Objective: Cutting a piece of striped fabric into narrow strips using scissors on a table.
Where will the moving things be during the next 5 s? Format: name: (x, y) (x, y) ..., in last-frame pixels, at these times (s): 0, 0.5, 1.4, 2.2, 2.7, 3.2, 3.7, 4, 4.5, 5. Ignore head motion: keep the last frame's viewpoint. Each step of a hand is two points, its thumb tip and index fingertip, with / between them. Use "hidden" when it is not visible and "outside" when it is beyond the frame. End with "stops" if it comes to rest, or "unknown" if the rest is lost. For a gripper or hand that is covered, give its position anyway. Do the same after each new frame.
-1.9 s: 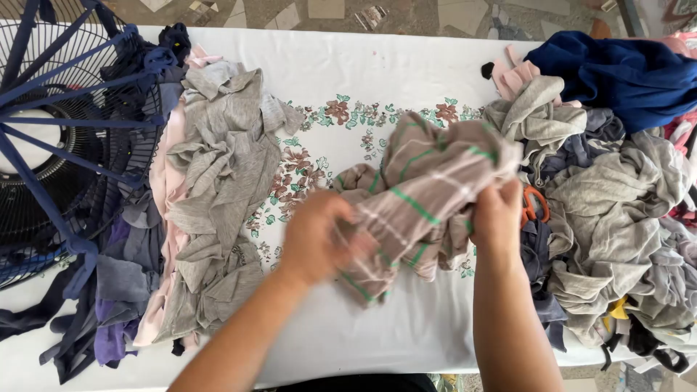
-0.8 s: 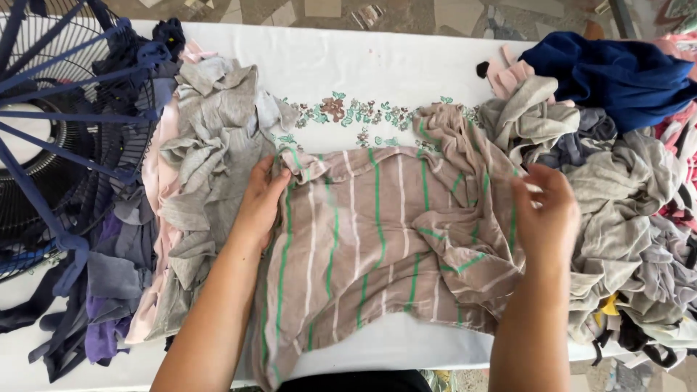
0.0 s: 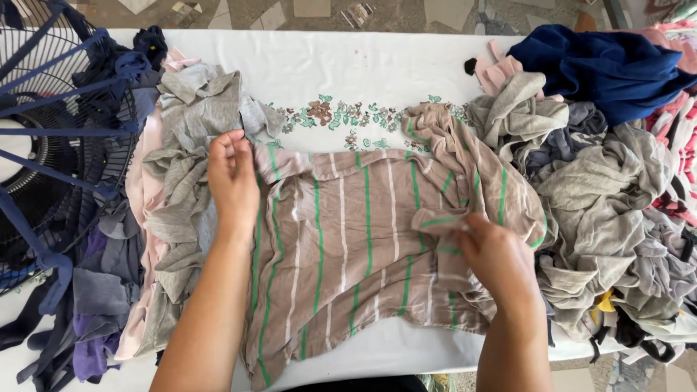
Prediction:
taupe fabric with green and white stripes: (387, 240) (367, 236) (367, 229) (386, 244) (396, 244) (411, 224) (420, 215) (414, 208) stops
orange-handled scissors: (510, 191) (510, 191) (588, 246) (418, 241) (532, 199) (448, 156) (467, 154) (351, 267) (339, 283) (449, 201)
left hand: (242, 138)/(244, 136) (335, 185)/(333, 177) (503, 236)/(514, 220) (329, 210)/(316, 174) (296, 175)/(286, 143) (313, 143)/(313, 112) (308, 124)/(301, 129) (320, 137)/(308, 141) (312, 130)/(300, 125) (287, 170)/(277, 162)
right hand: (453, 243)/(458, 231) (500, 205)/(501, 203) (567, 295)/(549, 258) (429, 269)/(442, 250) (512, 224)/(531, 229) (449, 181)/(460, 166) (462, 175)/(472, 180) (348, 303)/(343, 302) (340, 321)/(334, 322) (440, 235)/(430, 239)

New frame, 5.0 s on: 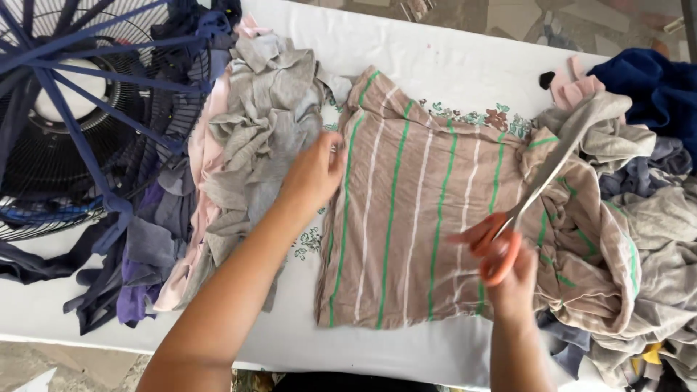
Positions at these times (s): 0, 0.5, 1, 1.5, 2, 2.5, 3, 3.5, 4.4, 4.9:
taupe fabric with green and white stripes: (463, 212) (464, 208) (467, 209) (462, 208) (465, 208) (477, 236) (485, 235) (488, 229) (482, 217) (480, 222)
orange-handled scissors: (517, 212) (537, 186) (536, 189) (534, 189) (536, 188) (547, 213) (461, 200) (461, 193) (463, 196) (528, 170)
left hand: (344, 152)/(335, 142) (340, 262)/(325, 263) (341, 267)/(327, 243) (340, 277)/(320, 270) (334, 278)/(344, 266) (356, 244)/(350, 232) (381, 84)/(381, 76) (334, 80)/(331, 77) (379, 135)/(360, 137) (421, 154)/(411, 140)
right hand: (496, 246)/(481, 248) (515, 200)/(499, 205) (516, 199)/(498, 205) (515, 199)/(498, 206) (516, 199)/(500, 205) (524, 228)/(522, 233) (440, 215)/(436, 226) (440, 212)/(433, 213) (437, 216)/(436, 228) (505, 185)/(501, 194)

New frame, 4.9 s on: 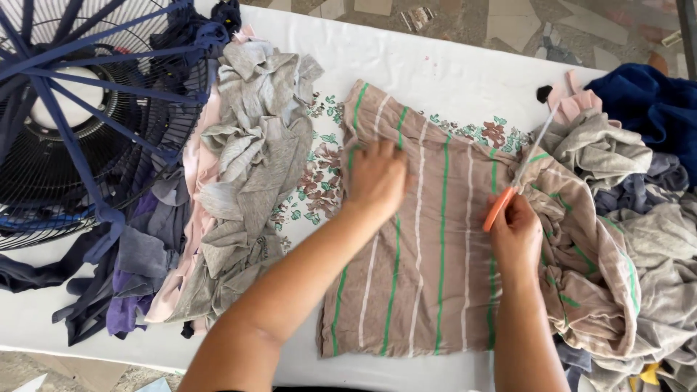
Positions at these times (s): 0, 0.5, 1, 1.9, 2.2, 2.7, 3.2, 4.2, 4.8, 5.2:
taupe fabric with green and white stripes: (468, 234) (487, 220) (482, 211) (480, 201) (481, 203) (481, 197) (492, 193) (478, 191) stops
orange-handled scissors: (515, 183) (559, 186) (538, 207) (470, 230) (456, 234) (513, 236) (537, 208) (437, 279) (401, 354) (467, 297)
left hand: (409, 166)/(400, 152) (463, 164)/(443, 110) (442, 179)/(434, 132) (371, 183)/(352, 182) (368, 176)/(353, 179) (408, 224)/(413, 191) (402, 209)/(405, 178) (341, 298)/(352, 294) (351, 312)/(359, 301) (360, 301)/(368, 291)
right hand: (493, 198)/(489, 206) (522, 195)/(536, 207) (520, 228)/(529, 227) (441, 247)/(449, 252) (432, 248)/(441, 252) (477, 252)/(483, 256) (522, 222)/(527, 213) (403, 300)/(411, 299) (404, 378)/outside (441, 319)/(449, 305)

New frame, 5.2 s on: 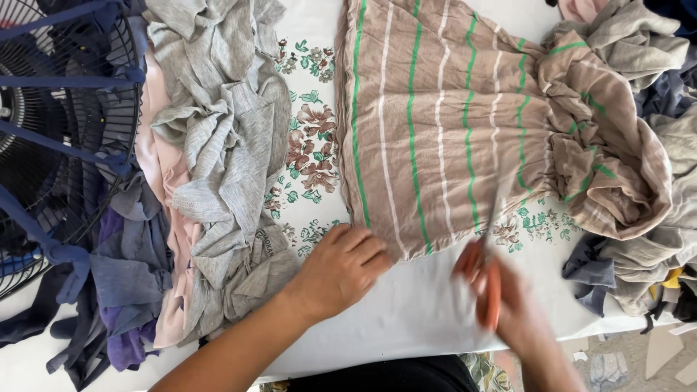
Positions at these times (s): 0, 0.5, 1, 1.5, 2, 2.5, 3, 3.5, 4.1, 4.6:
taupe fabric with green and white stripes: (490, 125) (488, 108) (505, 90) (507, 88) (501, 86) (498, 85) (502, 91) (496, 92) (499, 93) (505, 100)
orange-handled scissors: (488, 245) (503, 136) (495, 148) (441, 253) (434, 232) (437, 244) (444, 255) (443, 250) (442, 235) (532, 191)
left hand: (376, 271)/(385, 261) (375, 216)/(381, 207) (390, 196)/(394, 183) (391, 201)/(388, 193) (393, 204)/(390, 196) (398, 204)/(396, 198) (406, 234)/(408, 228) (407, 233)/(409, 226) (410, 241)/(406, 235) (403, 225)/(410, 187)
right hand: (466, 274)/(468, 254) (470, 164)/(514, 138) (475, 181)/(493, 167) (442, 261)/(445, 299) (430, 238)/(439, 274) (433, 250)/(449, 290) (443, 267)/(453, 301) (440, 262)/(456, 297) (437, 242)/(453, 278) (531, 233)/(517, 230)

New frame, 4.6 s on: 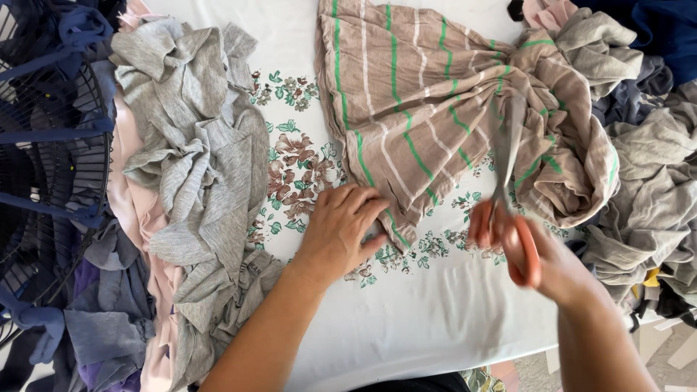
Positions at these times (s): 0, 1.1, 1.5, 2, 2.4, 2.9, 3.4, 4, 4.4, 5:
taupe fabric with green and white stripes: (468, 114) (465, 127) (461, 130) (461, 132) (459, 130) (457, 129) (454, 138) (458, 170) stops
orange-handled scissors: (501, 201) (435, 256) (419, 244) (407, 223) (408, 226) (413, 221) (487, 154) (458, 284) (442, 289) (425, 273)
left hand: (383, 241)/(385, 203) (381, 244)/(390, 233) (381, 244)/(393, 233) (381, 248)/(392, 238) (383, 249)/(390, 242) (375, 223)/(380, 216) (367, 211)/(368, 198) (347, 210)/(357, 197) (351, 204)/(353, 200) (364, 220)/(349, 186)
right hand: (504, 243)/(491, 238) (437, 264)/(452, 302) (417, 252)/(436, 289) (404, 227)/(419, 265) (407, 231)/(416, 265) (415, 233)/(414, 262) (472, 176)/(478, 166) (459, 297)/(466, 312) (446, 296)/(454, 332) (429, 282)/(434, 315)

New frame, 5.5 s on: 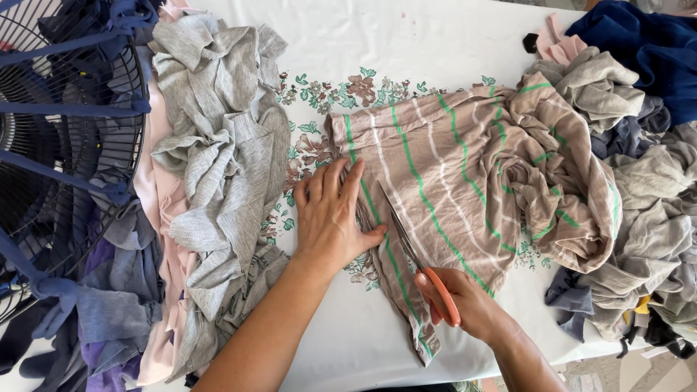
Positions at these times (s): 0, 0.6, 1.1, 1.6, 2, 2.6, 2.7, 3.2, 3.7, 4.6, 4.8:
taupe fabric with green and white stripes: (474, 185) (474, 191) (478, 193) (483, 182) (490, 182) (488, 175) (488, 176) (482, 187) stops
orange-handled scissors: (419, 265) (411, 245) (405, 223) (404, 223) (407, 223) (408, 221) (409, 219) (391, 193) (391, 189) (398, 212) (392, 196)
left hand: (382, 234)/(355, 162) (382, 235)/(346, 161) (381, 230)/(351, 158) (343, 99)/(341, 90) (361, 133)/(349, 112) (353, 126)/(350, 102) (359, 159)/(343, 111) (363, 178)/(328, 103) (348, 146)/(339, 106) (354, 153)/(331, 96) (358, 160)/(328, 97)
right hand: (418, 273)/(434, 308) (408, 253)/(425, 289) (398, 232)/(414, 263) (399, 229)/(407, 259) (402, 230)/(408, 260) (406, 226)/(410, 257) (406, 226)/(410, 255) (390, 199)/(400, 234) (391, 189)/(395, 228) (403, 216)/(400, 251) (394, 195)/(393, 232)

